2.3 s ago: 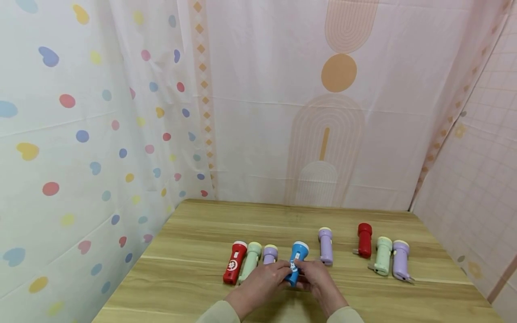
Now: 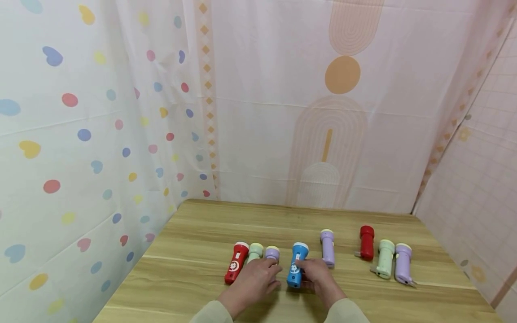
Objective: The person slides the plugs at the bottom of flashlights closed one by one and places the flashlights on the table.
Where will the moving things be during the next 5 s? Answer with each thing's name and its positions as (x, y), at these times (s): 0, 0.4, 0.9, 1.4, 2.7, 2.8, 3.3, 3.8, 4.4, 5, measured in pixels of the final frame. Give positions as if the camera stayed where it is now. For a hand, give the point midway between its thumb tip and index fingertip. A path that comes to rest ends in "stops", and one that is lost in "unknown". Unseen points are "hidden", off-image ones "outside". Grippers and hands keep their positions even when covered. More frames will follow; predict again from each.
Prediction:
blue flashlight: (297, 265) (297, 268) (293, 270) (289, 269) stops
left hand: (269, 274) (265, 272) (262, 270) (257, 266) (252, 265) (252, 265) (248, 263) (245, 264) (241, 267) (242, 268)

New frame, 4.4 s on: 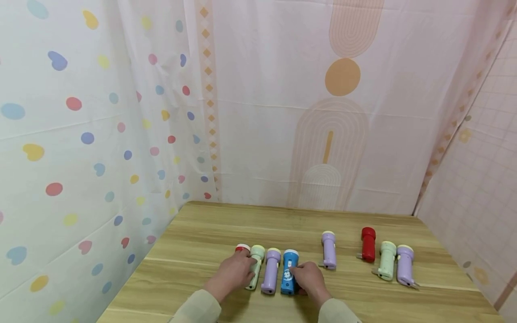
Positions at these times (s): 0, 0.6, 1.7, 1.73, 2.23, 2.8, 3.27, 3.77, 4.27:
right hand: (282, 269) (284, 268) (300, 262) (301, 261) (322, 255) (355, 240) (390, 248) (404, 251) (395, 255)

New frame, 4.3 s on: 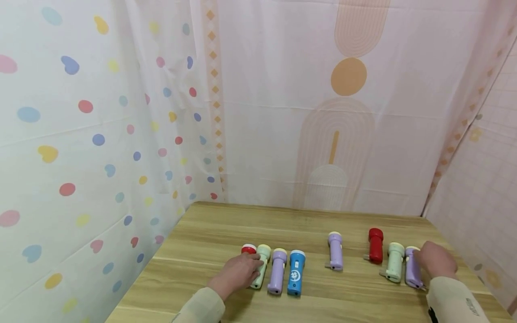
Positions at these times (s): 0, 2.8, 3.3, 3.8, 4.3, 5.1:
purple flashlight with yellow rim: (414, 267) hidden hidden hidden (409, 244) (384, 235)

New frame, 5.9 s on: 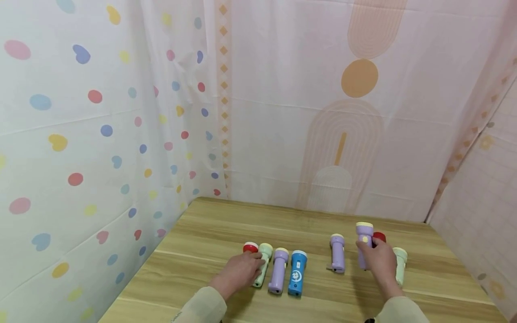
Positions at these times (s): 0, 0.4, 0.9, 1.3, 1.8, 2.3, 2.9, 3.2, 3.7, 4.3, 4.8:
purple flashlight with yellow rim: (364, 246) (355, 255) (339, 255) (336, 257) (326, 257) (320, 259) (314, 259) stops
left hand: (251, 267) (251, 266) (251, 268) (259, 263) (275, 262) (289, 268) (297, 270) stops
right hand: (351, 239) (342, 247) (325, 248) (321, 249) (313, 250) (308, 253) (300, 254) stops

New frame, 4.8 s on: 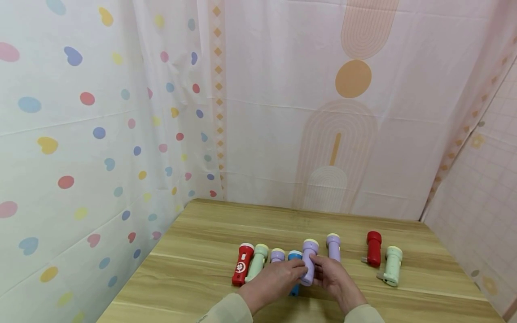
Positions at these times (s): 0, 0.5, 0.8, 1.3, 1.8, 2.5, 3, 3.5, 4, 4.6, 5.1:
left hand: (293, 274) (292, 273) (293, 273) (292, 273) (292, 275) (293, 276) (293, 278) (291, 282) (288, 281) (281, 277) (271, 271)
right hand: (297, 256) (296, 257) (295, 257) (295, 258) (294, 258) (295, 257) (297, 257) (300, 257) (303, 258) (306, 261) (306, 262)

